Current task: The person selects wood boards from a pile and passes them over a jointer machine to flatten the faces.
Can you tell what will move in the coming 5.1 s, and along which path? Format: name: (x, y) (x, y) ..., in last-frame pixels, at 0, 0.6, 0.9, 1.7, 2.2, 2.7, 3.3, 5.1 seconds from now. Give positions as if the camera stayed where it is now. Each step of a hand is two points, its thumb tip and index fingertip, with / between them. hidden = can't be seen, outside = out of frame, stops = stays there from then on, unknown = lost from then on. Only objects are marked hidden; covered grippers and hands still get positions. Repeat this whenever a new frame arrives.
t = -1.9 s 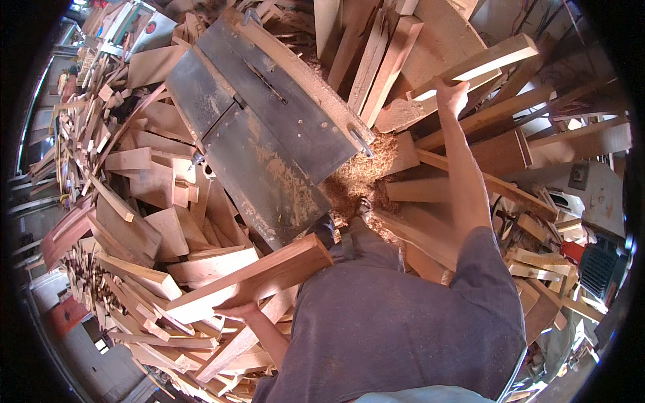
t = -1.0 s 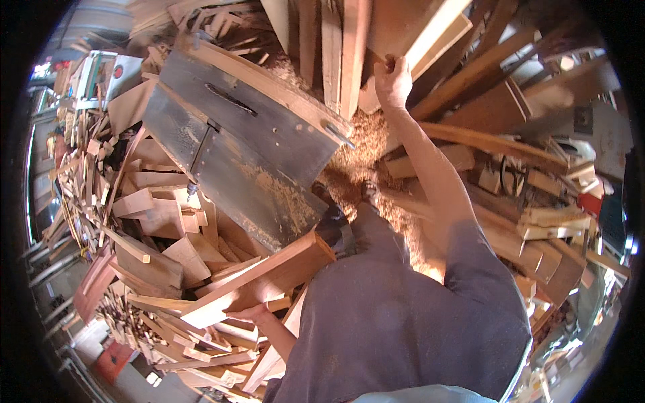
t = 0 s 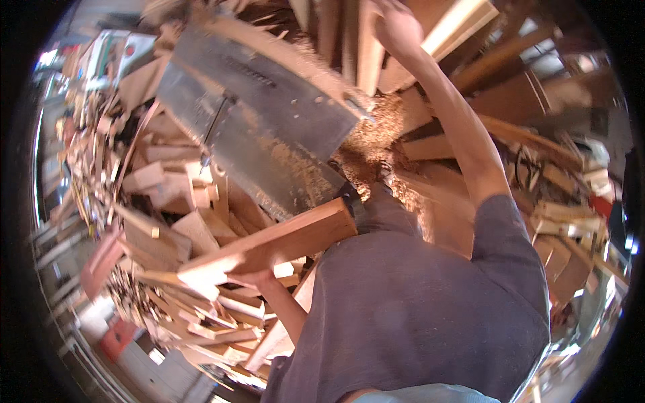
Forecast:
wide reddish-brown wooden board: (270, 245) (290, 185) (297, 178) (302, 167) (305, 161) (308, 151) (328, 161) (312, 179)
left hand: (224, 274)/(229, 249) (253, 188)/(274, 167) (270, 178)/(290, 169) (281, 228)/(285, 226) (293, 240)/(295, 239) (258, 195)/(256, 197) (257, 170)/(258, 173) (305, 209)/(310, 204)
right hand: (386, 17)/(379, 1) (400, 196)/(394, 199) (394, 214)/(390, 213) (393, 190)/(388, 196) (394, 183)/(394, 181) (403, 183)/(399, 181) (417, 195)/(413, 193) (405, 216)/(398, 206)

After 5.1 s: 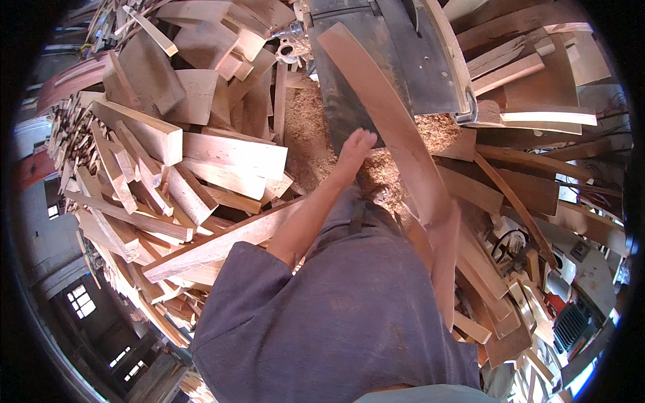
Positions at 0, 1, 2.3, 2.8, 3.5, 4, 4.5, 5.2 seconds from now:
wide reddish-brown wooden board: (391, 119) (375, 137) (397, 149) (395, 139) (375, 112) (365, 98) (361, 86) (355, 66)
left hand: (372, 135)/(372, 136) (341, 107)/(368, 101) (364, 122)/(396, 123) (394, 133)/(385, 128) (375, 132)/(356, 119) (386, 100)/(369, 87) (380, 87)/(363, 74) (375, 67)/(359, 56)
right hand: (451, 202)/(441, 194) (414, 239)/(430, 207) (438, 237)/(427, 217) (409, 232)/(432, 211) (380, 214)/(403, 182) (377, 202)/(397, 172) (373, 189)/(392, 157) (370, 165)/(388, 133)

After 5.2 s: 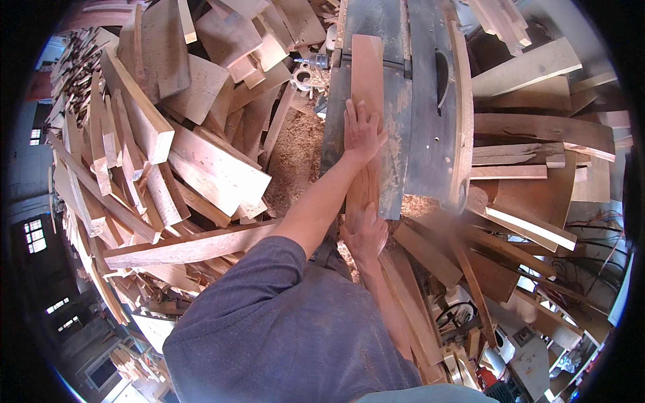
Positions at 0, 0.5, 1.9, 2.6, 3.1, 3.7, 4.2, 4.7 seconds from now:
wide reddish-brown wooden board: (366, 126) (368, 113) (373, 72) (378, 53) (381, 38) (384, 24) (387, 11) (371, 40)
left hand: (385, 131)/(374, 115) (386, 109)/(374, 93) (386, 49)/(376, 37) (393, 30)/(384, 17) (395, 19)/(387, 7) (399, 8)/outside (394, 4)/outside (337, 86)/(354, 92)
right hand: (347, 228)/(373, 204) (347, 206)/(374, 179) (356, 131)/(382, 108) (365, 101)/(388, 80) (369, 81)/(390, 62) (370, 61)/(393, 44) (372, 45)/(392, 34) (381, 100)/(373, 96)

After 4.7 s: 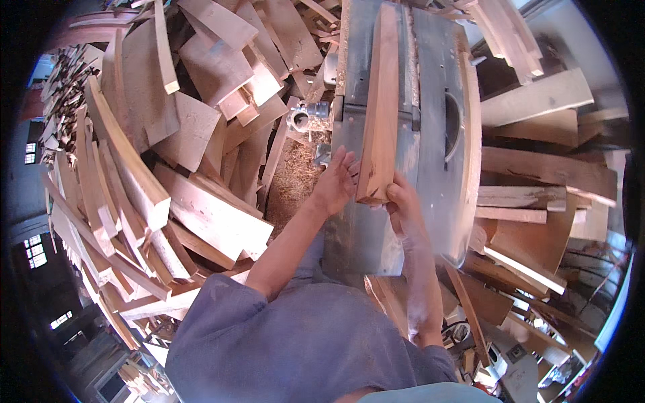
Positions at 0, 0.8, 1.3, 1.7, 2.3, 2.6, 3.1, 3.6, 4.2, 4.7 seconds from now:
wide reddish-brown wooden board: (381, 101) (420, 108) (427, 80) (412, 85) (427, 119) (428, 121) (419, 126) (397, 153) (402, 171) (392, 219)
left hand: (341, 150)/(359, 152) (400, 94)/(428, 93) (401, 76)/(423, 64) (384, 57)/(402, 69) (412, 76)/(419, 85) (412, 81)/(419, 88) (397, 102)/(407, 104) (379, 206)/(386, 192) (388, 131)/(392, 139) (378, 186)/(407, 192)
right hand: (391, 184)/(381, 164) (412, 293)/(409, 278) (415, 283)/(413, 267) (413, 275)/(410, 259) (413, 273)/(409, 259) (410, 269)/(406, 254) (405, 258)/(398, 244) (410, 243)/(383, 232) (404, 280)/(388, 260) (369, 328)/(392, 301)

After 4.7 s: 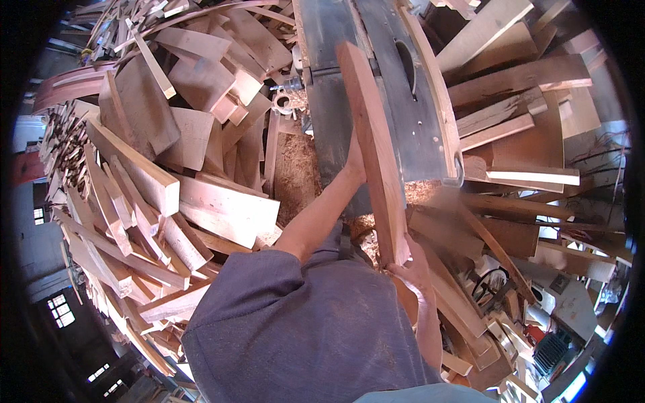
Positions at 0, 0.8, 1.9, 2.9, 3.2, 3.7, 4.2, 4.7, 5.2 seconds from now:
wide reddish-brown wooden board: (377, 146) (368, 182) (352, 152) (349, 123) (347, 113) (345, 101) (344, 88) (341, 65) (339, 51)
left hand: (356, 121)/(384, 121) (377, 153)/(357, 137) (356, 116)/(343, 110) (348, 86)/(336, 82) (348, 76)/(337, 74) (345, 62)/(335, 60) (345, 48)/(335, 44) (343, 31)/(331, 25) (339, 19)/(326, 11)
right hand: (390, 267)/(407, 236) (370, 273)/(391, 250) (359, 243)/(378, 218) (355, 210)/(372, 183) (353, 198)/(371, 171) (351, 179)/(369, 152) (347, 157)/(364, 131) (345, 127)/(361, 103) (344, 103)/(358, 83)

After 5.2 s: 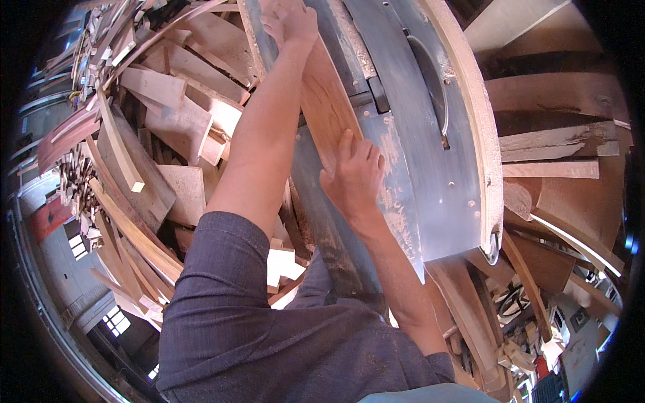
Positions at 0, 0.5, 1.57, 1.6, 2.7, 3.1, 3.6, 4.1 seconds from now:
wide reddish-brown wooden board: (315, 71) (307, 45) (280, 18) (277, 25) (288, 321) (287, 372) (313, 397) outside
left hand: (306, 9)/(285, 1) outside (271, 66)/(281, 64) (271, 82)/(285, 79) (311, 355)/(290, 339) (299, 392)/(290, 378) outside/(314, 396) outside/(357, 401)
right hand: (335, 169)/(351, 132) (325, 134)/(340, 98) (311, 109)/(330, 86) (308, 115)/(326, 95) (401, 328)/(398, 313) (363, 366)/(359, 353) (340, 380)/(326, 371) (334, 396)/(326, 392)

